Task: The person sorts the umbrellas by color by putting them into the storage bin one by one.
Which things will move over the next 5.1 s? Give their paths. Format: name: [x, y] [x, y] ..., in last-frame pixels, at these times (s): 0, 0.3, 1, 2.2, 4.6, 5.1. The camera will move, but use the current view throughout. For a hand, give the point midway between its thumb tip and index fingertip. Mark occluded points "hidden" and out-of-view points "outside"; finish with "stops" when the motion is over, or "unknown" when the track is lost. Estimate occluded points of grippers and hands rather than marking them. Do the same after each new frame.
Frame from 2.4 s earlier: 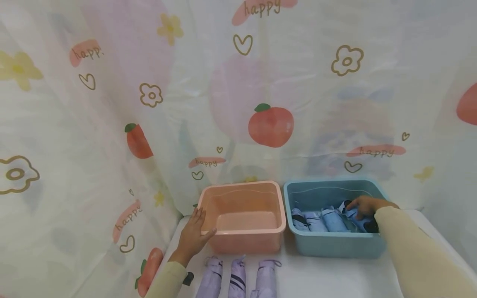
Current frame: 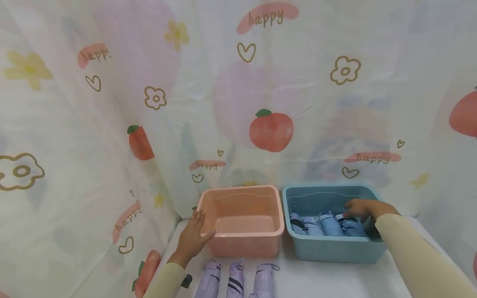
right hand: [352, 210] [355, 211] [363, 210] [381, 218] unknown

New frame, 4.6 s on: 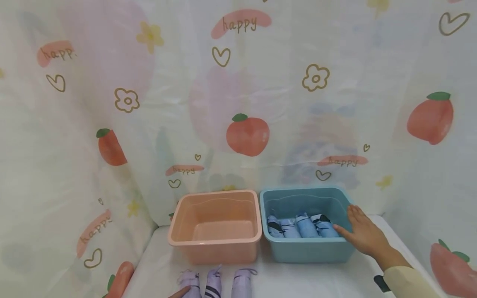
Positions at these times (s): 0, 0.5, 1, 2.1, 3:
lilac folded umbrella: hidden hidden [159, 278] [172, 228] [208, 207]

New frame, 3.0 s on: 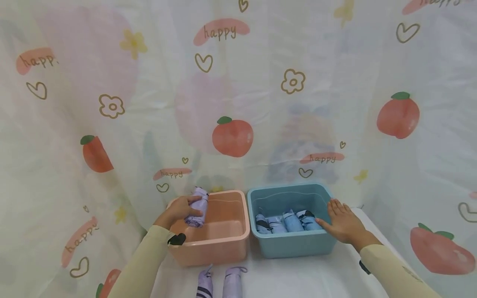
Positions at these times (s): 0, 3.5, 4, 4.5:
lilac folded umbrella: [198, 208] hidden [236, 228] [236, 228]

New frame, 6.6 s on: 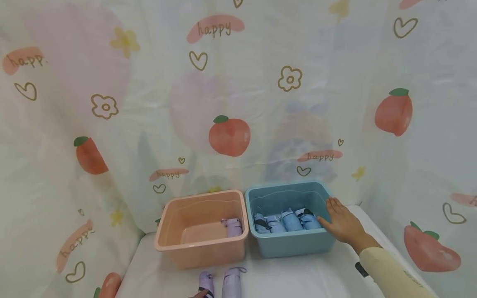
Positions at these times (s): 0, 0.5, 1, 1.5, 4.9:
lilac folded umbrella with black stripes: hidden hidden [192, 285] [188, 263] hidden

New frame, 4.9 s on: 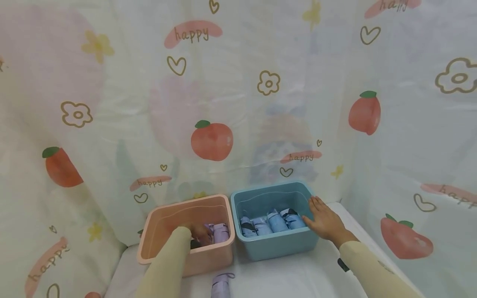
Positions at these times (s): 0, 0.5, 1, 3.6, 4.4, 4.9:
lilac folded umbrella: [221, 288] [221, 288] [221, 288] [222, 297] outside [210, 291]

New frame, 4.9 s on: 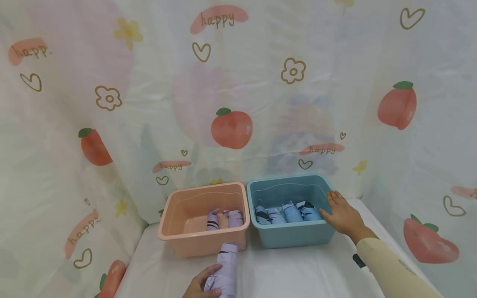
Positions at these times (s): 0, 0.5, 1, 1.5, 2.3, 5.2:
lilac folded umbrella: [224, 272] [215, 265] [195, 240] [188, 209] [194, 213] hidden
left hand: [229, 275] [220, 261] [202, 237] [196, 205] [205, 210] unknown

